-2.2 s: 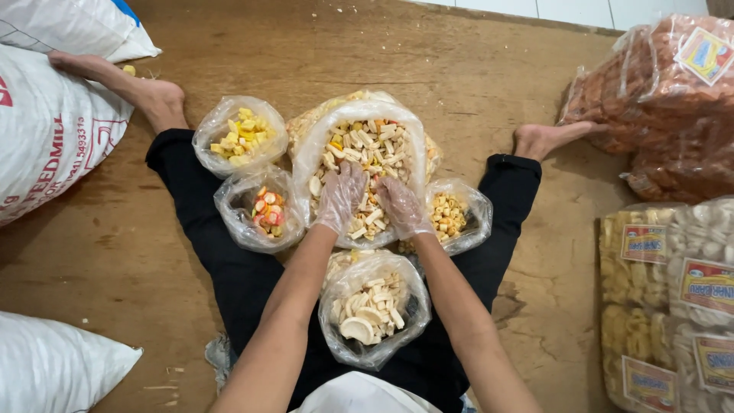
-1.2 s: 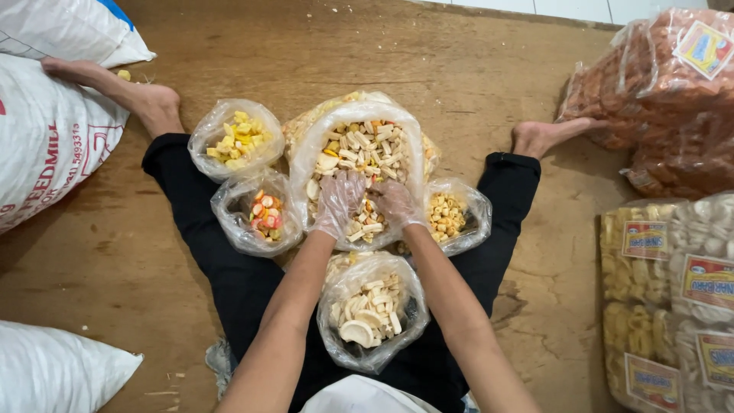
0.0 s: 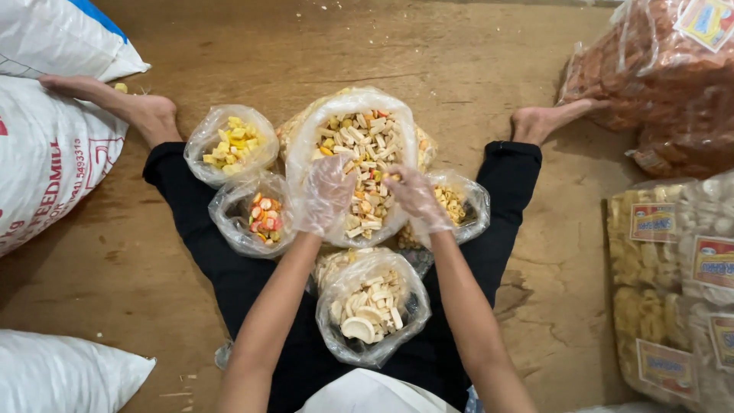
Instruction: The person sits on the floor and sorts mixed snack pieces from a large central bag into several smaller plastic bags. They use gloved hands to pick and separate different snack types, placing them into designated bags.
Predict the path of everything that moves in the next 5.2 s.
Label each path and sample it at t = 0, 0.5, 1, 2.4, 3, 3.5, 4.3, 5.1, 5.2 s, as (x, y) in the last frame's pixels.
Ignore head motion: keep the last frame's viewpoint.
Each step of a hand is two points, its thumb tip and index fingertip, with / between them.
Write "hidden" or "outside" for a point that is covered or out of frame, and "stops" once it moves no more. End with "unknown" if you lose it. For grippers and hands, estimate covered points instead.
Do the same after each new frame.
orange round cracker: hidden hidden hidden hidden hidden hidden (336, 205) (358, 224) (358, 223)
small yellow snack piece: hidden hidden hidden hidden hidden hidden (386, 211) (372, 220) (370, 219)
left hand: (355, 182)/(349, 168) (443, 194)/(442, 195) (350, 182)/(353, 163) (346, 201)/(347, 196) (351, 210)/(342, 198) (346, 209)/(335, 198) (340, 213)/(331, 193) (368, 234)/(360, 206) (367, 234)/(359, 208)
right hand: (379, 185)/(381, 178) (455, 216)/(459, 207) (431, 222)/(434, 200) (366, 212)/(366, 199) (352, 209)/(351, 193) (323, 164)/(324, 156) (389, 215)/(391, 198) (370, 229)/(369, 210) (372, 229)/(373, 208)

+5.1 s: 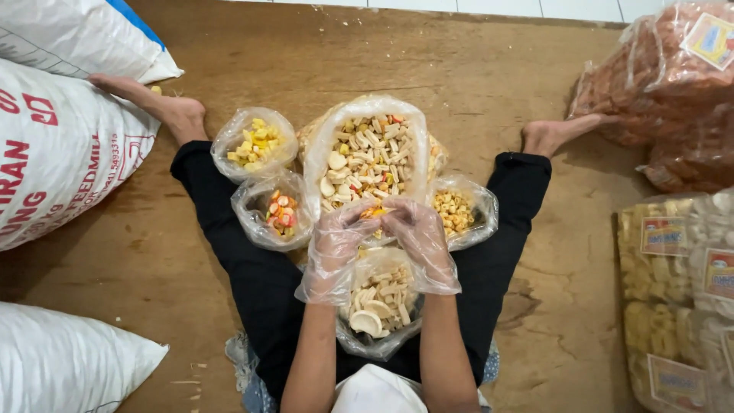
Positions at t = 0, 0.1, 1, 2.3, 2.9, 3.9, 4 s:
orange round cracker: (370, 213) (370, 213) (281, 197) hidden hidden hidden hidden
left hand: (379, 222)/(373, 197) (379, 222)/(372, 198) (278, 195)/(270, 182) (337, 175)/(325, 181) (343, 186)/(340, 176) (339, 195)/(333, 195) (350, 213)/(347, 224)
right hand: (381, 220)/(381, 202) (383, 220)/(385, 200) (419, 204)/(422, 189) (374, 194)/(374, 191) (376, 197)/(374, 189) (376, 205)/(371, 201) (378, 208)/(373, 203)

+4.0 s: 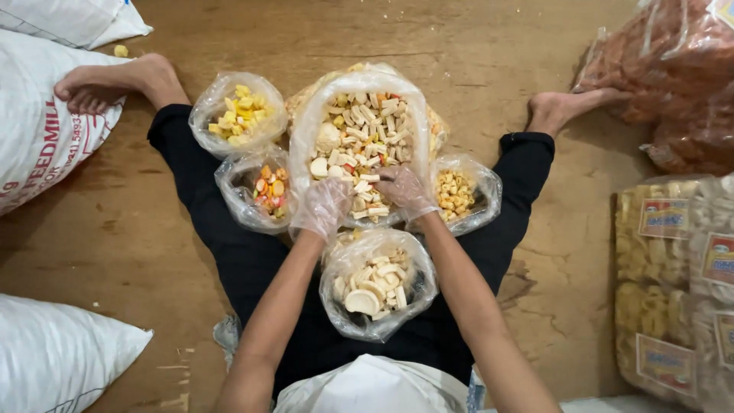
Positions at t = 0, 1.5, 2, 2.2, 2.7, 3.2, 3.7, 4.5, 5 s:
left hand: (342, 194)/(339, 204) (352, 196)/(337, 168) (370, 210)/(364, 186) (359, 205)/(351, 181) (356, 210)/(349, 184) (364, 275)/(387, 252) (366, 182)/(368, 175) (369, 187)/(369, 173) (371, 188)/(370, 173)
right hand: (374, 190)/(368, 184) (420, 186)/(422, 165) (365, 207)/(365, 198) (391, 201)/(388, 178) (450, 186)/(456, 171) (382, 185)/(381, 178) (374, 173)/(382, 157) (378, 181)/(376, 181) (378, 184)/(376, 184)

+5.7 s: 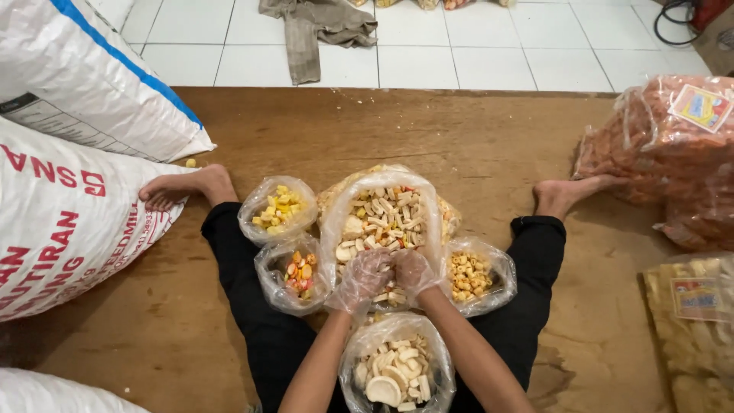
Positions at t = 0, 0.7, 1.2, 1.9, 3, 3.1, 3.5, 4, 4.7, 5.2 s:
left hand: (394, 272)/(391, 267) (388, 284)/(388, 270) (381, 277)/(383, 270) (380, 277)/(384, 270) (385, 278)/(384, 268) (383, 276)/(381, 267) (382, 276)/(377, 266) (373, 273)/(367, 260) (377, 273)/(374, 262) (376, 273)/(365, 262)
right hand: (396, 258)/(398, 254) (421, 266)/(427, 254) (473, 276)/(479, 264) (418, 250)/(424, 255) (379, 288)/(377, 285) (381, 290)/(377, 282) (401, 258)/(404, 251) (406, 245)/(404, 242) (378, 273)/(375, 256) (418, 252)/(419, 247)

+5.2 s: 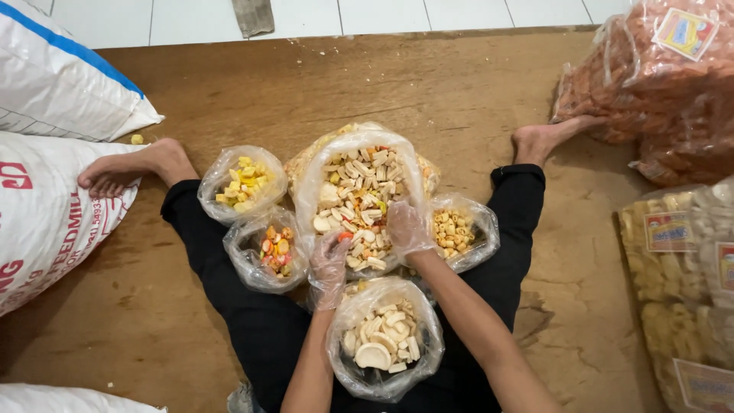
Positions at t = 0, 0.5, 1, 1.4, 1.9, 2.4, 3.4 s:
red-orange cracker piece: (344, 236) (341, 238) (336, 238) (269, 245) (268, 245) (266, 248) (353, 227)
left hand: (351, 239)/(338, 229) (347, 240)/(337, 230) (340, 241)/(331, 232) (285, 241)/(269, 232) (289, 251)/(281, 235) (294, 258)/(309, 238) (349, 239)/(343, 231)
right hand: (393, 212)/(393, 208) (411, 205)/(412, 207) (387, 215)/(392, 213) (375, 224)/(389, 215) (383, 220)/(387, 212) (391, 229)/(380, 224) (357, 236)/(352, 226)

